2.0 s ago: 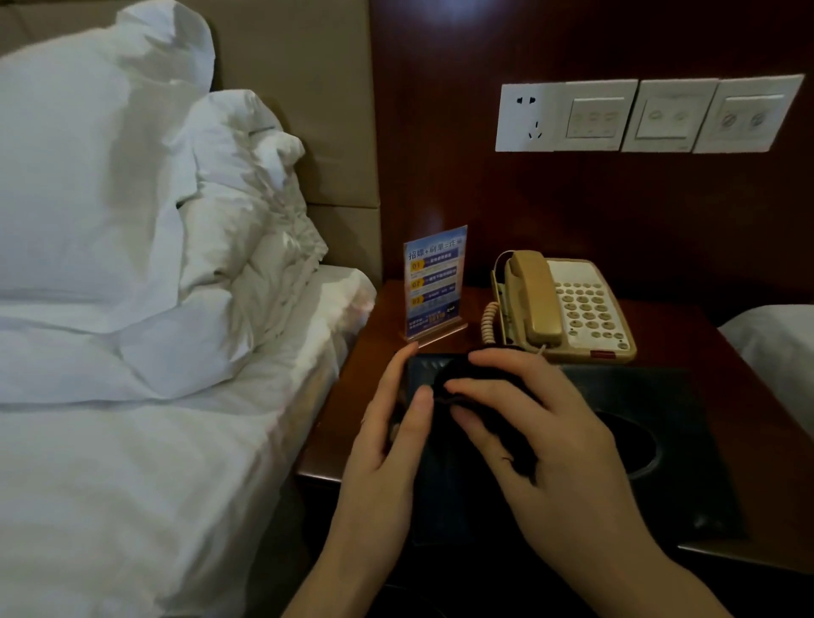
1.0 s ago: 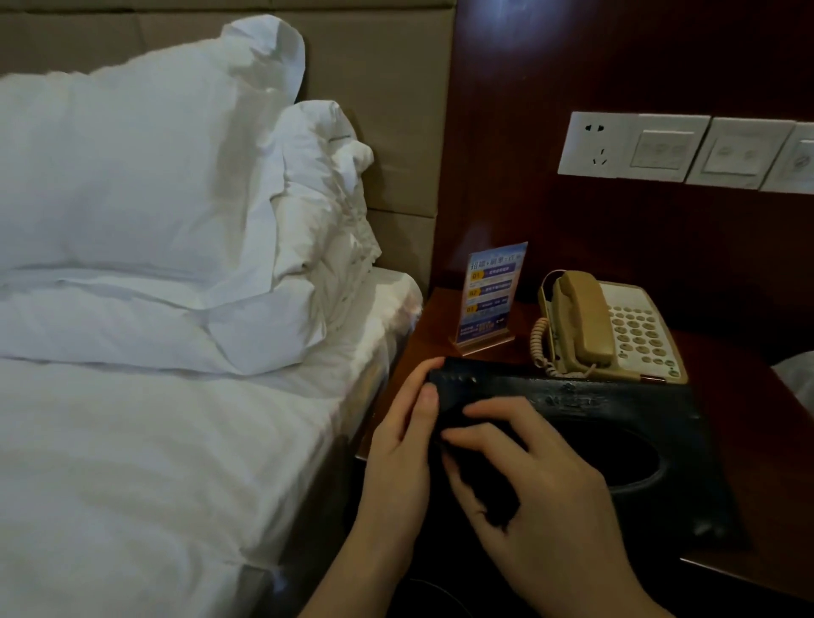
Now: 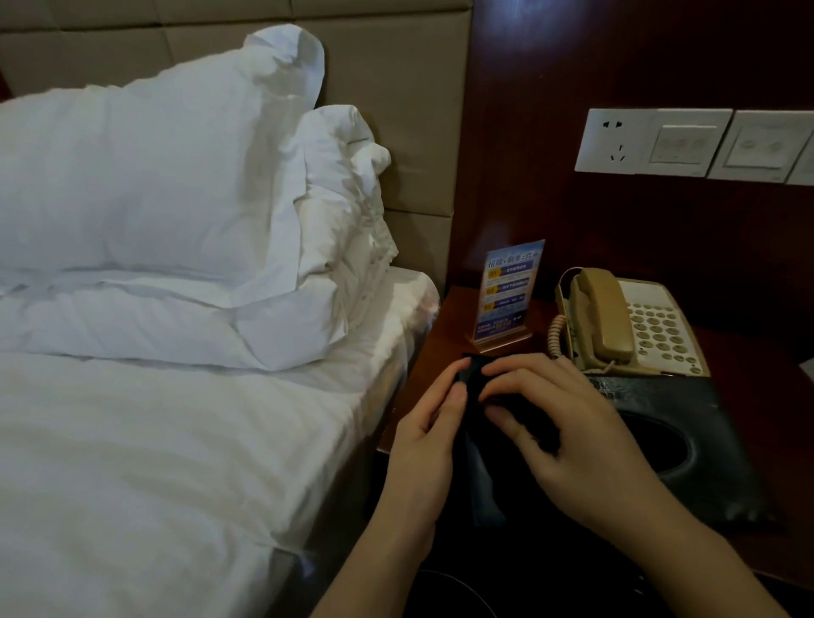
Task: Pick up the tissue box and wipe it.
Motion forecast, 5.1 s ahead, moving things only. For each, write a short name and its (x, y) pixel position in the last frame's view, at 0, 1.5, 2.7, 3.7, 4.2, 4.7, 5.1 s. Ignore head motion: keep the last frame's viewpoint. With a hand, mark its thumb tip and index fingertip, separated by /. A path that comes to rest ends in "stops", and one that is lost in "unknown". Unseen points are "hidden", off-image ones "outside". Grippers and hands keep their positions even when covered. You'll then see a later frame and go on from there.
black leather tissue box: (610, 443) (582, 417) (585, 418) (577, 414) (574, 414) stops
black wiping cloth: (515, 420) (534, 492) (538, 496) (634, 452) (696, 450) (662, 457) (680, 479)
left hand: (466, 388)/(477, 361) (472, 396)/(484, 418) (480, 402)/(485, 414) (516, 416)/(482, 391) (509, 417)/(479, 392) (517, 401)/(471, 379) (515, 405)/(473, 382)
right hand: (490, 418)/(477, 405) (498, 473)/(497, 454) (508, 474)/(508, 450) (600, 437)/(601, 415) (667, 447)/(681, 421) (626, 449)/(635, 427) (650, 479)/(655, 459)

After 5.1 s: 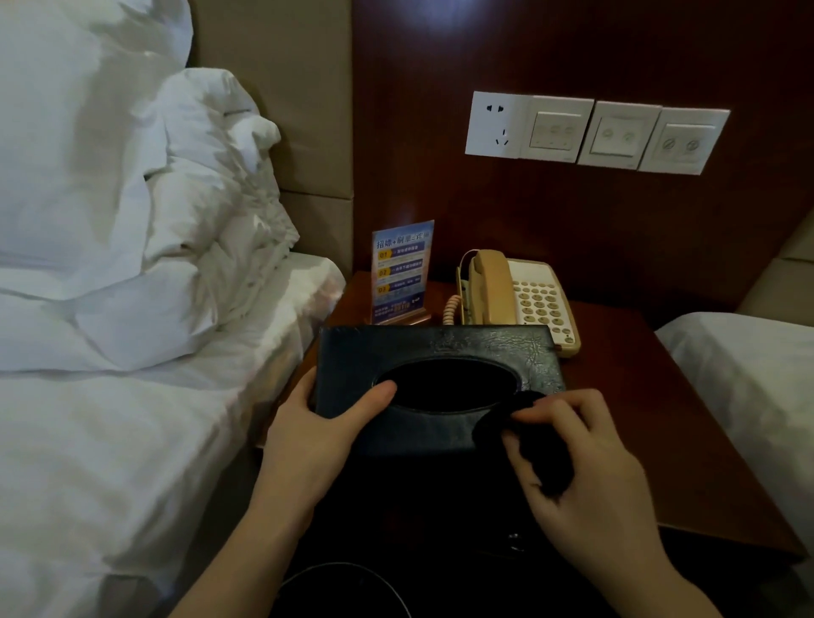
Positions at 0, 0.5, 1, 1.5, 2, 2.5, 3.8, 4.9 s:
black leather tissue box: (445, 387) (451, 389) (450, 391) (452, 390) (449, 388) (451, 391) (464, 391) (461, 378)
black wiping cloth: (532, 440) (574, 396) (498, 356) (432, 379) (571, 402) (551, 390) (458, 368) (413, 340)
left hand: (388, 384)/(354, 365) (394, 387)/(350, 357) (397, 389)/(354, 357) (403, 400)/(355, 359) (395, 386)/(348, 359) (402, 393)/(345, 358) (345, 363)/(347, 340) (359, 386)/(347, 330)
right hand: (506, 443)/(513, 424) (549, 391)/(564, 374) (471, 356)/(484, 333) (410, 383)/(416, 353) (544, 400)/(557, 382) (524, 387)/(537, 367) (436, 367)/(444, 334) (380, 327)/(386, 304)

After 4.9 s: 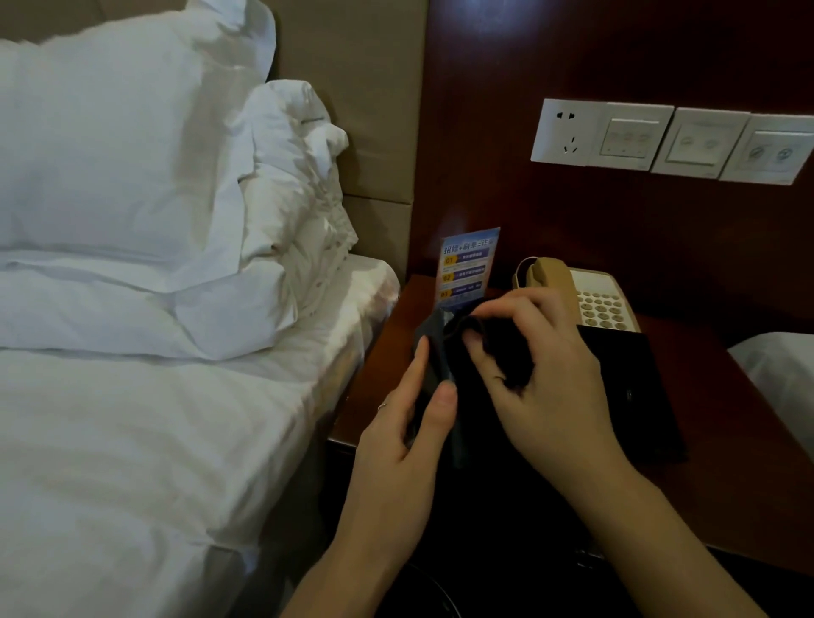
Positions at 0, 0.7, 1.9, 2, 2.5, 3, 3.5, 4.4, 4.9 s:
black leather tissue box: (549, 389) (536, 393) (529, 389) (533, 389) (533, 389) (531, 391) (525, 396) (541, 407) (559, 408)
black wiping cloth: (502, 348) (509, 349) (508, 426) (519, 424) (537, 422) (566, 446) (528, 479) (673, 402) (621, 365)
left hand: (448, 390)/(430, 334) (454, 391)/(431, 331) (433, 381)/(412, 341) (434, 380)/(411, 342) (446, 385)/(414, 340) (466, 416)/(417, 353) (486, 435)/(409, 349) (499, 471)/(412, 336) (512, 470)/(417, 325)
right hand: (471, 334)/(473, 311) (477, 342)/(471, 308) (480, 424)/(472, 393) (494, 424)/(486, 393) (511, 416)/(507, 388) (542, 441)/(533, 410) (496, 472)/(491, 437) (654, 390)/(660, 367) (600, 358)/(609, 328)

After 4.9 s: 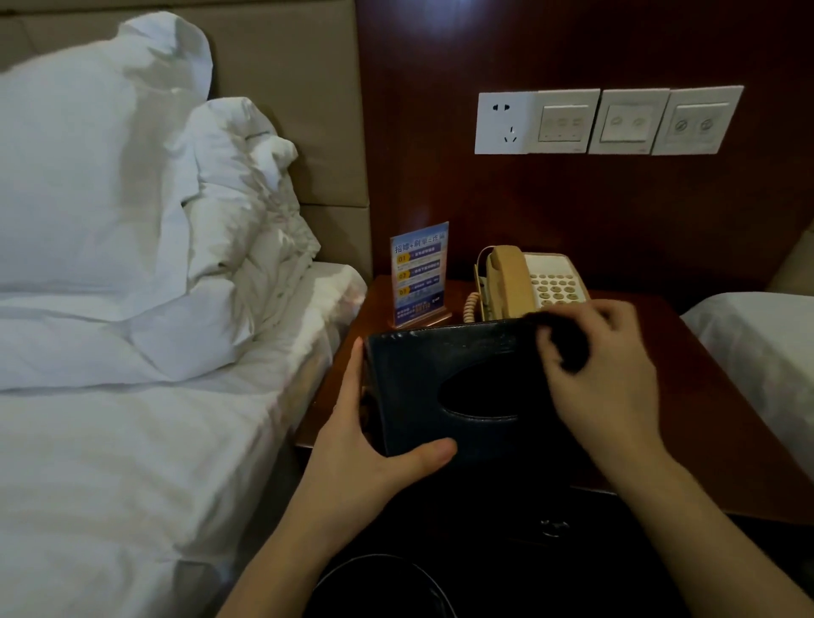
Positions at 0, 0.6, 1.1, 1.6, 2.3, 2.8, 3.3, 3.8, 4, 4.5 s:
black leather tissue box: (496, 389) (490, 390) (489, 384) (488, 390) (486, 393) (477, 390) (472, 387) (462, 389) (464, 391) (466, 406)
black wiping cloth: (560, 342) (520, 337) (454, 362) (477, 421) (482, 470) (593, 404) (544, 404) (597, 392) (598, 399) (634, 415)
left hand: (454, 451)/(361, 325) (461, 460)/(363, 322) (444, 449)/(372, 329) (387, 385)/(358, 337) (428, 427)/(358, 341) (417, 410)/(355, 341) (403, 397)/(360, 342) (378, 380)/(359, 349) (393, 377)/(357, 338) (575, 386)/(529, 428)
right hand: (539, 337)/(547, 308) (495, 334)/(500, 303) (425, 361)/(420, 326) (450, 423)/(441, 394) (454, 471)/(445, 431) (575, 399)/(578, 366) (523, 406)/(520, 361) (571, 389)/(587, 362) (571, 393)/(587, 372) (616, 398)/(605, 383)

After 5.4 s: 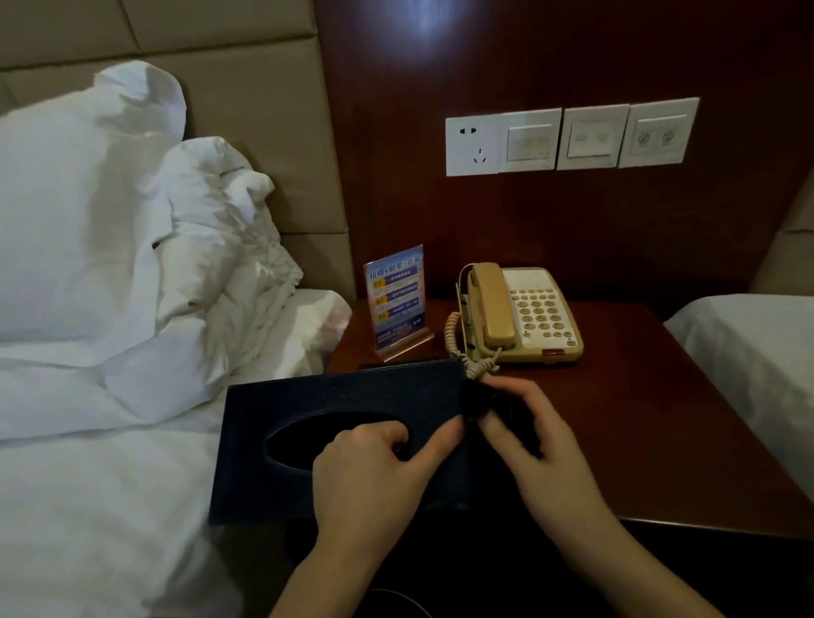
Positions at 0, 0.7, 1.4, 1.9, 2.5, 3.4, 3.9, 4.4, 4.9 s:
black leather tissue box: (343, 441) (344, 462) (334, 456) (325, 457) (328, 460) stops
left hand: (468, 423)/(409, 476) (446, 421)/(422, 497) (443, 416)/(415, 486) (419, 410)/(403, 493) (426, 417)/(405, 492) stops
right hand: (480, 413)/(479, 381) (481, 388)/(493, 362) (478, 385)/(473, 362) (470, 393)/(472, 374) (475, 389)/(472, 372) (473, 392)/(468, 376) (475, 386)/(472, 368) (471, 380)/(471, 362) (471, 388)/(472, 370)

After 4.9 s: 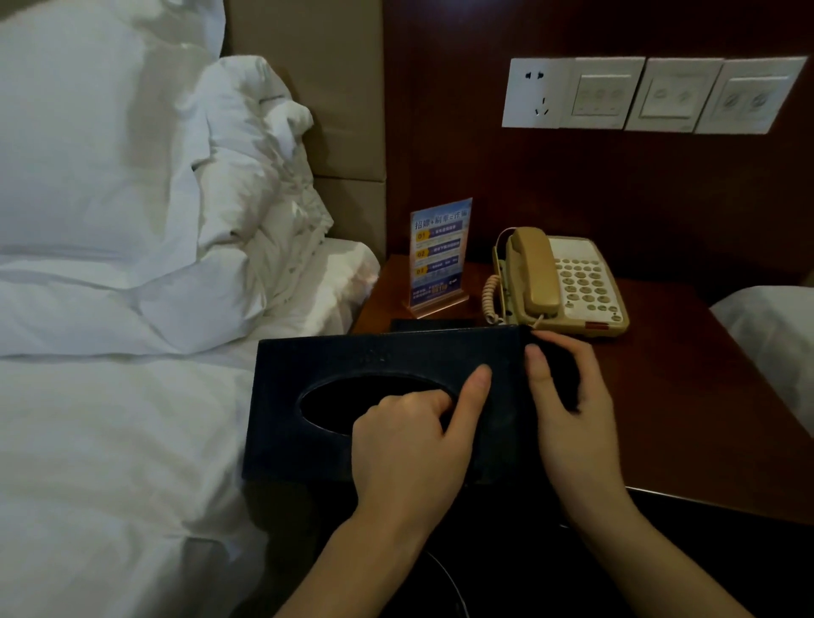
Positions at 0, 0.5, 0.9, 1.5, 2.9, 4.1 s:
black leather tissue box: (384, 406) (378, 395) (416, 393) (429, 413) (407, 445) (413, 416)
black wiping cloth: (557, 371) (560, 386) (606, 380) (601, 374) (513, 346) (500, 379)
left hand: (493, 370)/(454, 449) (482, 343)/(449, 428) (565, 424)/(510, 414) (545, 402)/(521, 407) (470, 358)/(470, 357) (440, 346)/(464, 357)
right hand: (535, 347)/(535, 329) (533, 365)/(534, 339) (582, 350)/(572, 335) (574, 336)/(560, 325) (502, 327)/(499, 309) (460, 368)/(486, 345)

